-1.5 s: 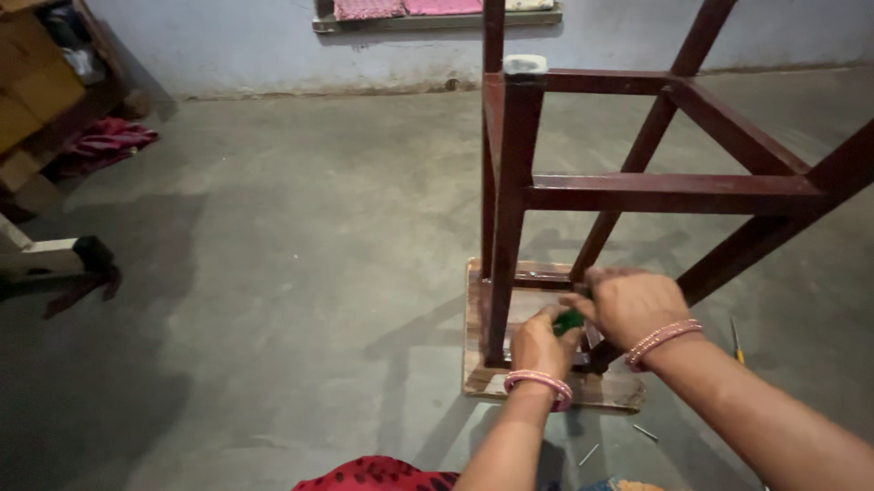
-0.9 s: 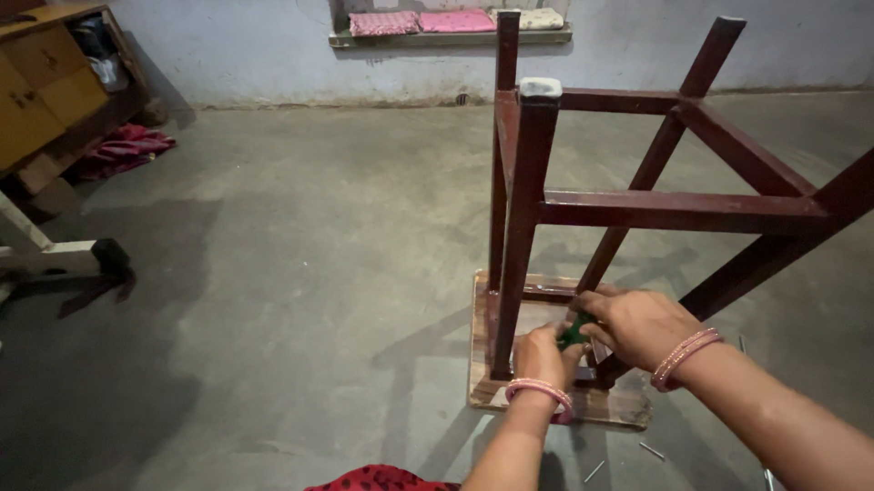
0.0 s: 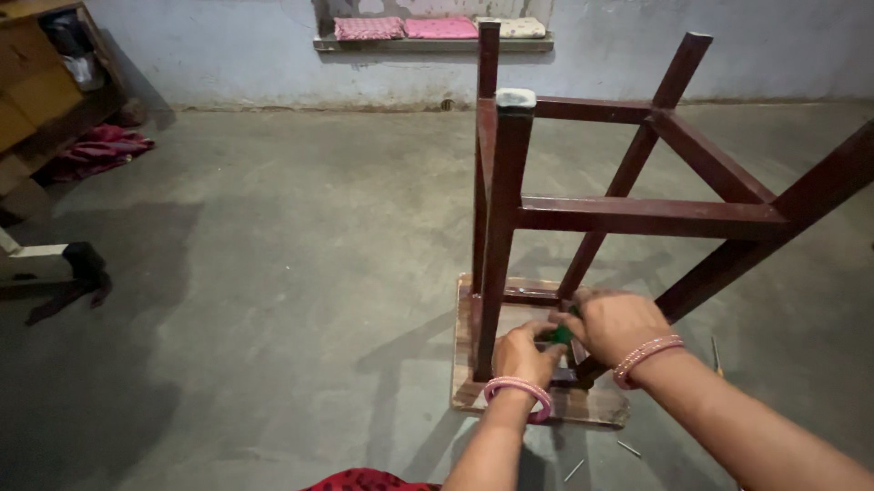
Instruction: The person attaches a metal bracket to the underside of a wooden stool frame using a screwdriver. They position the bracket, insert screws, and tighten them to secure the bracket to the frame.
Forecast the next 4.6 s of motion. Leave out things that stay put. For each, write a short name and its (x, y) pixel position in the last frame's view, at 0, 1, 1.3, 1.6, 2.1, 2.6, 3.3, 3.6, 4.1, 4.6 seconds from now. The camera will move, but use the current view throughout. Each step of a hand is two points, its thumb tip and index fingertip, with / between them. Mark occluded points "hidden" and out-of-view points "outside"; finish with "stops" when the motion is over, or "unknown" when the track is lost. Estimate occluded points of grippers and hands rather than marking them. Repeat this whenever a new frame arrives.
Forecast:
green-handled screwdriver: (560, 336) (568, 341) (579, 348) (562, 344) (561, 346) (567, 349) (561, 346) (559, 346) (573, 350) (572, 351)
left hand: (564, 349)/(555, 326) (526, 285)/(499, 268) (543, 269)/(522, 284) (533, 267)/(520, 287) stops
right hand: (560, 318)/(584, 310) (591, 324)/(573, 317) (593, 334)/(574, 329) (577, 337)/(571, 329) (567, 332)/(576, 326) (583, 343)/(557, 324) (568, 341)/(570, 330) (570, 332)/(577, 325) (594, 356)/(584, 334) (590, 342)/(582, 338)

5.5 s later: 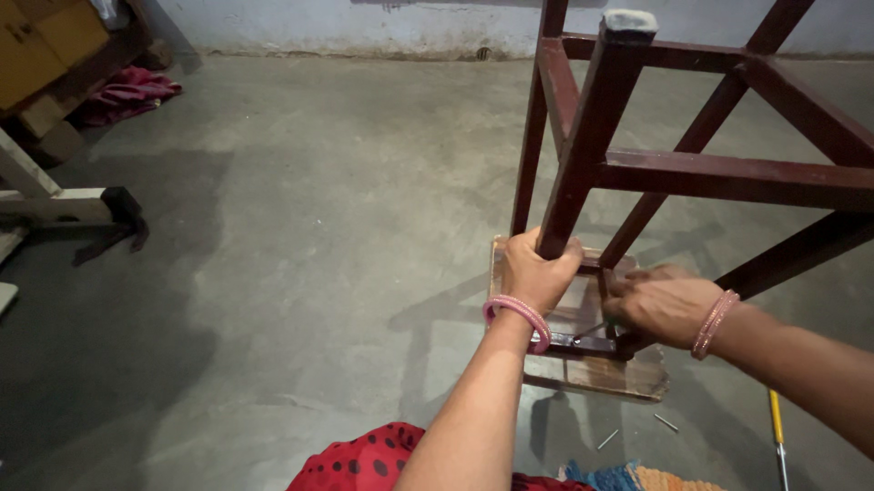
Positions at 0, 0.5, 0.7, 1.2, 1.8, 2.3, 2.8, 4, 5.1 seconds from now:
right hand: (624, 347)/(610, 310) (632, 323)/(615, 310) (633, 322)/(615, 308) (628, 319)/(599, 320) (628, 317)/(611, 307) (617, 313)/(612, 304) (626, 337)/(607, 299) (611, 317)/(612, 308) (630, 339)/(603, 312)

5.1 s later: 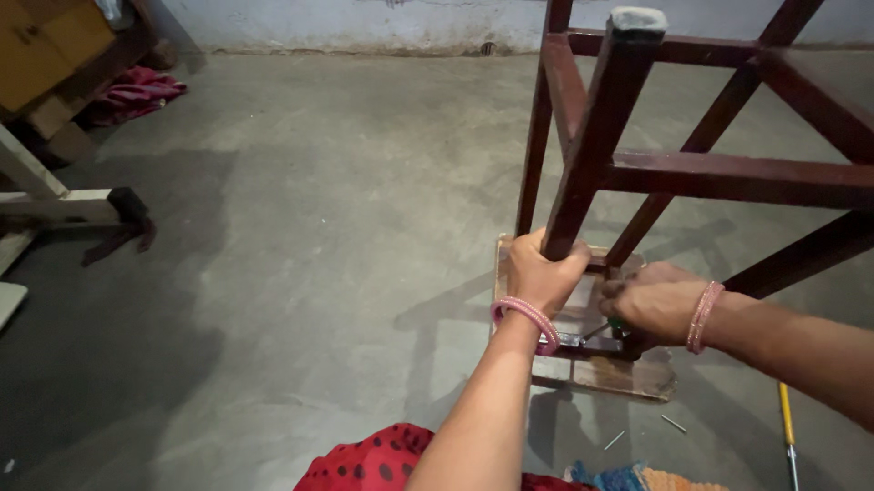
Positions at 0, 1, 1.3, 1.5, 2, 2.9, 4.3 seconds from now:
right hand: (638, 340)/(610, 313) (624, 322)/(606, 316) (628, 332)/(600, 313) (625, 328)/(607, 312) (615, 309)/(610, 295) (623, 319)/(613, 311) (628, 331)/(621, 320)

